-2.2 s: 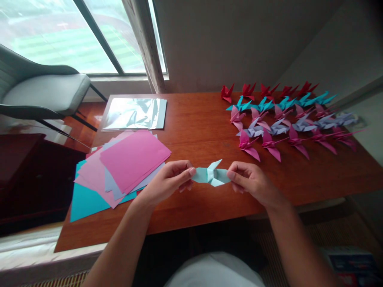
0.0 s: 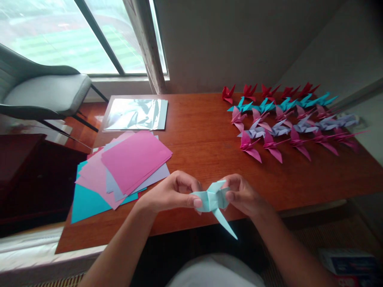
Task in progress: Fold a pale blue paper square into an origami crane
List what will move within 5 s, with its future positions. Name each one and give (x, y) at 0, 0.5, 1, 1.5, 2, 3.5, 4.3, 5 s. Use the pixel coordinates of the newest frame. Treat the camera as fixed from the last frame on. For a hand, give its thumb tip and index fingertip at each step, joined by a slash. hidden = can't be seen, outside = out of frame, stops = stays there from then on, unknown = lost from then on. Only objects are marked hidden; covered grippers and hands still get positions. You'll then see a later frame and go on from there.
pale blue origami crane: (212, 200) (214, 208) (210, 204) (213, 163) (211, 173) (213, 176) (218, 204) (218, 208)
left hand: (204, 206)/(198, 210) (199, 215)/(198, 224) (195, 216)/(198, 224) (202, 166)/(200, 159) (206, 166)/(205, 166) (208, 169)/(210, 169) (224, 192)/(221, 194) (222, 195)/(219, 195)
right hand: (226, 198)/(227, 200) (237, 201)/(235, 208) (228, 197)/(223, 203) (220, 174)/(219, 173) (229, 169)/(224, 177) (212, 164)/(210, 167) (228, 189)/(223, 186) (223, 188)/(224, 185)

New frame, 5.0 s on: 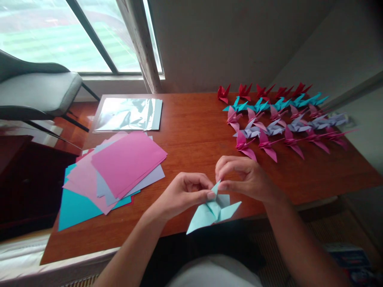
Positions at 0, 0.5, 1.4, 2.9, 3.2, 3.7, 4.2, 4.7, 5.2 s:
pale blue origami crane: (213, 210) (209, 217) (208, 216) (211, 205) (212, 202) (211, 197) (209, 190) (210, 186) (211, 185)
left hand: (218, 197)/(215, 196) (218, 204)/(216, 202) (218, 203)/(216, 201) (221, 194)/(217, 193) (220, 192)/(218, 189) (217, 185)/(210, 185) (211, 177)/(208, 178) (208, 176)/(211, 177) (207, 174)/(212, 175)
right hand: (219, 190)/(219, 187) (218, 202)/(221, 198) (219, 199)/(218, 194) (218, 190)/(213, 188) (217, 186)/(212, 183) (209, 177)/(210, 180) (209, 176)/(207, 180) (210, 173)/(208, 177) (209, 171)/(210, 173)

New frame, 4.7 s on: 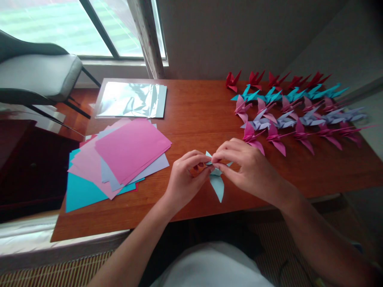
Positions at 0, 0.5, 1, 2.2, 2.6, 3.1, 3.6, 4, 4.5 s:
pale blue origami crane: (216, 176) (217, 175) (215, 171) (228, 173) stops

